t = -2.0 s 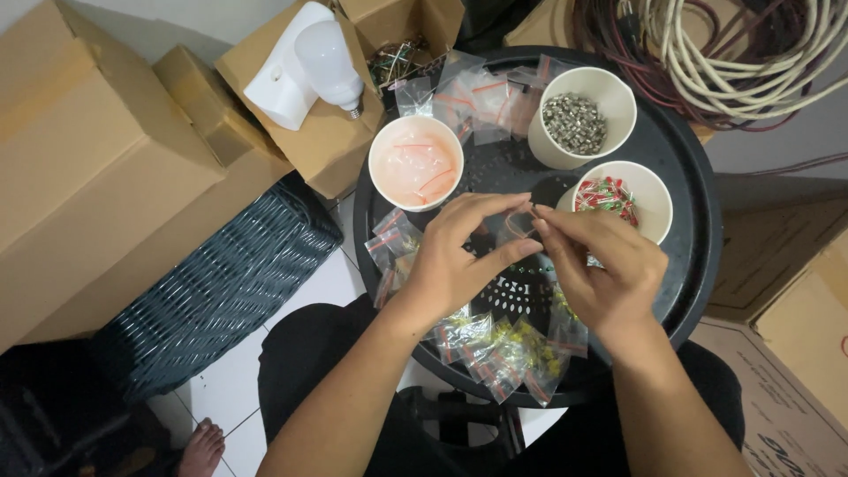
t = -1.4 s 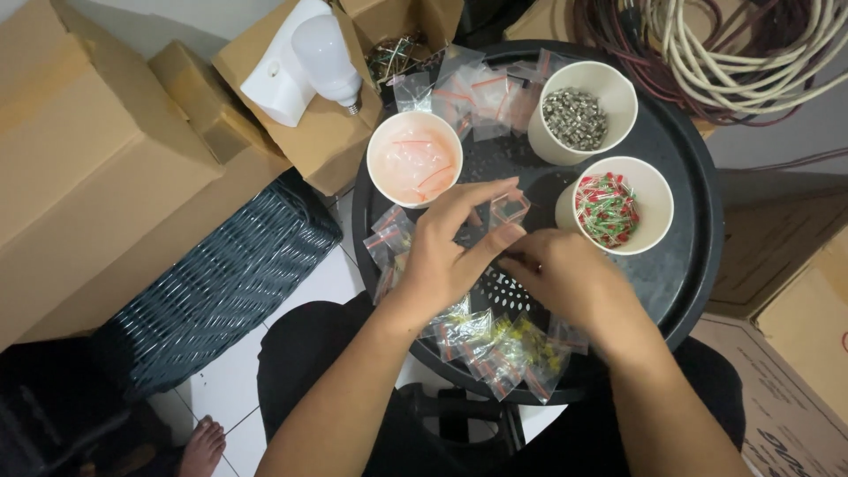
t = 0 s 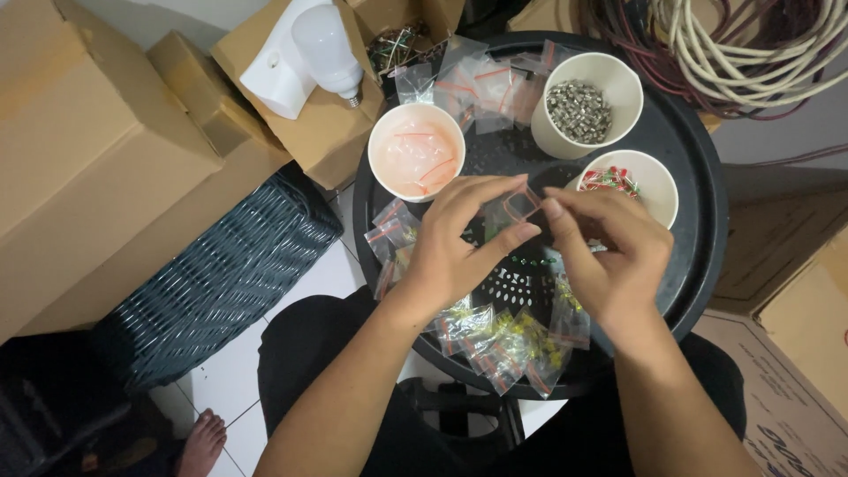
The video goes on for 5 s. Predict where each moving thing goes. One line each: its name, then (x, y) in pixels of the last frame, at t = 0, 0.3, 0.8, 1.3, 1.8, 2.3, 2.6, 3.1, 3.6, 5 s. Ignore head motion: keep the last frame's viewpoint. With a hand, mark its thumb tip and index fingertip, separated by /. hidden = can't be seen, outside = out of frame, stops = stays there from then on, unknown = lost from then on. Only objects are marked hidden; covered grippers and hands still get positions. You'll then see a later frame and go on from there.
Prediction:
right hand: (550, 201)/(551, 192) (519, 256)/(525, 248) (532, 239)/(526, 225) (557, 210)/(555, 200) (571, 195)/(566, 186) (535, 268)/(530, 262) (530, 255)/(526, 242) (548, 212)/(557, 200) (555, 205)/(557, 195) (559, 208)/(568, 194)

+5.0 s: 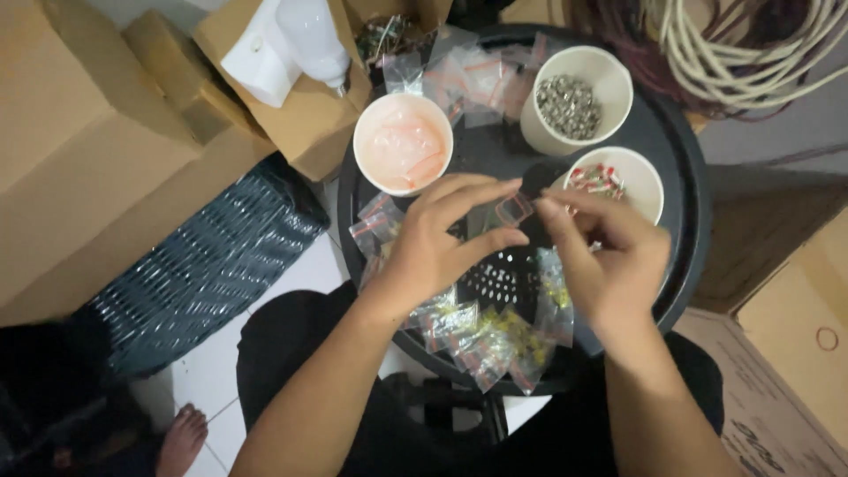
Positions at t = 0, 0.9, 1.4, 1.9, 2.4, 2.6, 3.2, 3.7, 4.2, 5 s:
small clear zip bag with red seal: (505, 212) (498, 205) (505, 209) (523, 224) (537, 207) (542, 206) (538, 210) (535, 226) (532, 232) (520, 250)
left hand: (527, 237)/(521, 184) (524, 224)/(516, 173) (522, 241)/(519, 181) (538, 251)/(539, 196) (558, 224)/(556, 179) (566, 221)/(560, 172) (560, 226)/(550, 179) (557, 251)/(553, 197) (542, 240)/(539, 223) (543, 236)/(537, 222)
right hand: (548, 203)/(557, 189) (538, 261)/(537, 257) (586, 207)/(588, 200) (552, 225)/(551, 211) (594, 221)/(591, 216) (565, 268)/(559, 257) (572, 235)/(563, 225) (561, 234)/(552, 217) (554, 233)/(545, 210) (546, 238)/(543, 225)

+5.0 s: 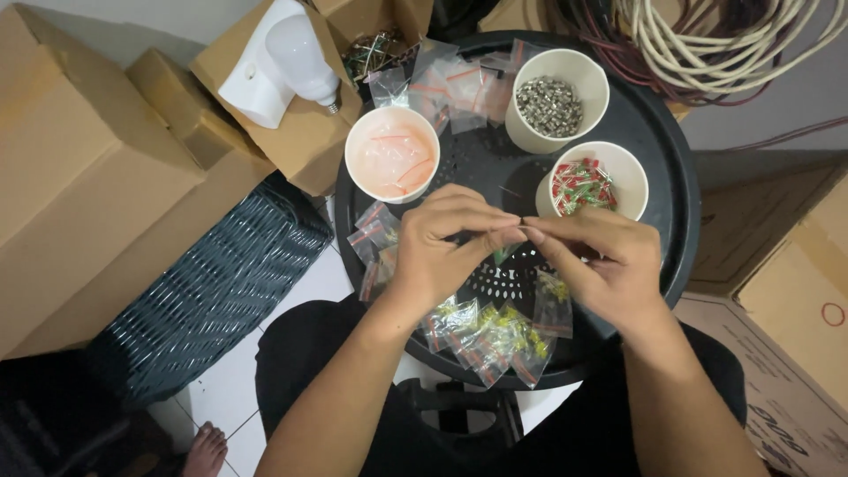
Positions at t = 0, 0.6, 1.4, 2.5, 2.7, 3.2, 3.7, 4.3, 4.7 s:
small clear zip bag with red seal: (506, 246) (493, 229) (411, 254) hidden hidden hidden hidden hidden hidden
left hand: (526, 232)/(519, 219) (466, 229)/(483, 199) (337, 227)/(398, 221) (485, 182)/(523, 196) (474, 172)/(520, 185) (491, 171)/(528, 188) (496, 170)/(528, 190) (494, 172)/(522, 189) (485, 181)/(516, 190)
right hand: (530, 234)/(526, 222) (511, 227)/(506, 213) (418, 281)/(409, 282) (583, 179)/(621, 195) (584, 185)/(600, 190) (587, 189)/(592, 193) (575, 190)/(582, 177) (567, 186)/(559, 170) (566, 155)/(570, 144)

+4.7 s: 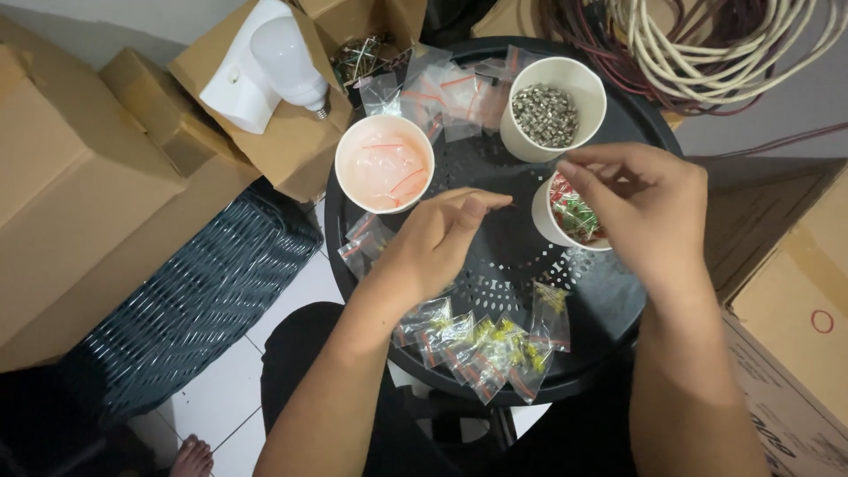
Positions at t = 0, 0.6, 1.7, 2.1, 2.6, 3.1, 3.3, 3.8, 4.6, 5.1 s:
left hand: (481, 197)/(512, 201) (438, 184)/(474, 194) (458, 202)/(480, 194) (453, 202)/(481, 193) (453, 199)/(478, 193) (448, 197)/(474, 191) (444, 192)/(473, 195) (444, 191)/(477, 196) (457, 203)/(474, 191) (458, 202)/(475, 192)
right hand: (563, 167)/(567, 155) (471, 234)/(460, 226) (589, 207)/(583, 204) (589, 204)/(562, 195) (566, 182)/(588, 147) (483, 244)/(477, 223) (480, 243)/(470, 234) (474, 240)/(459, 225) (587, 211)/(588, 204) (576, 206)/(564, 205)

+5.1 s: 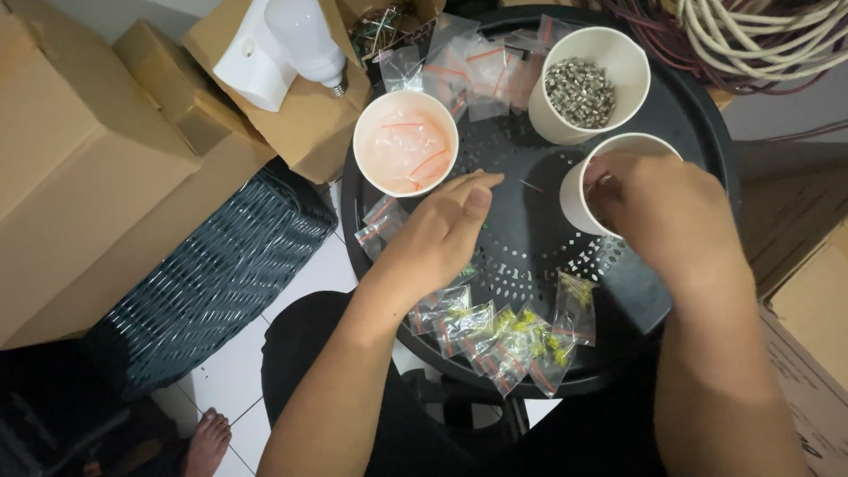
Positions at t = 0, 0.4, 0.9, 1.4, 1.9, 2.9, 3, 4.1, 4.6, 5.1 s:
red LED: hidden hidden (624, 149) (627, 147) (613, 131) (629, 116) stops
green LED: hidden hidden hidden hidden (590, 176) (592, 160) stops
left hand: (487, 188)/(501, 177) (487, 190)/(501, 178) (490, 192)/(502, 179) (497, 194)/(503, 181) (539, 212)/(533, 189) (520, 206)/(510, 209) (521, 213)/(511, 218) (498, 231)/(502, 225) (492, 232)/(499, 216) (509, 247)/(498, 217)
right hand: (609, 193)/(596, 192) (612, 184)/(606, 160) (628, 173)/(623, 165) (628, 167)/(626, 163) (599, 160)/(604, 142) (608, 142)/(616, 126) stops

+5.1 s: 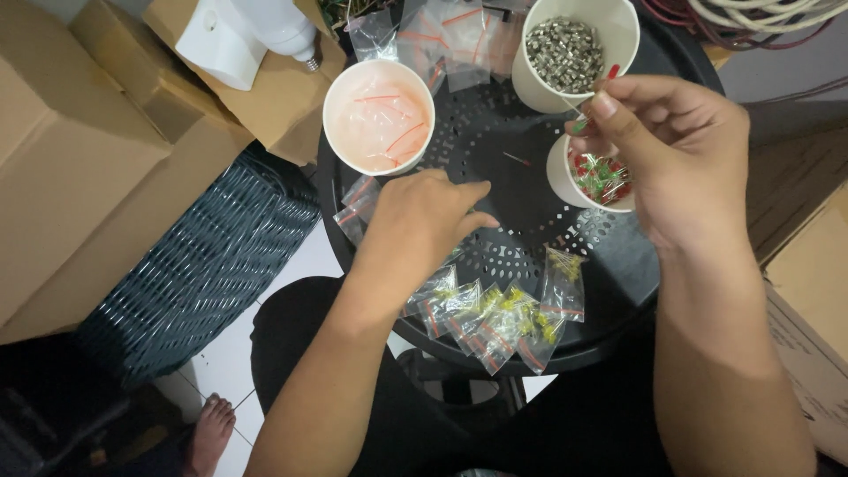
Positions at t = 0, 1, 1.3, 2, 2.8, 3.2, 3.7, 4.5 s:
red LED: (613, 73) (545, 119) (551, 113) (677, 47) (635, 80) hidden hidden hidden
green LED: (579, 126) (530, 158) (529, 158) (473, 221) hidden hidden hidden hidden
left hand: (493, 223)/(481, 192) (527, 173)/(519, 162) (520, 170)/(516, 168) (444, 229)/(435, 239) (477, 220)/(452, 235) (503, 209)/(485, 221) (504, 209)/(489, 220) (514, 193)/(515, 180)
right hand: (596, 101)/(599, 88) (534, 144)/(539, 130) (537, 142)/(542, 125) (645, 75)/(661, 69) (618, 106)/(626, 96) (593, 161)/(591, 149) (594, 185)/(609, 193) (590, 134)/(590, 133)

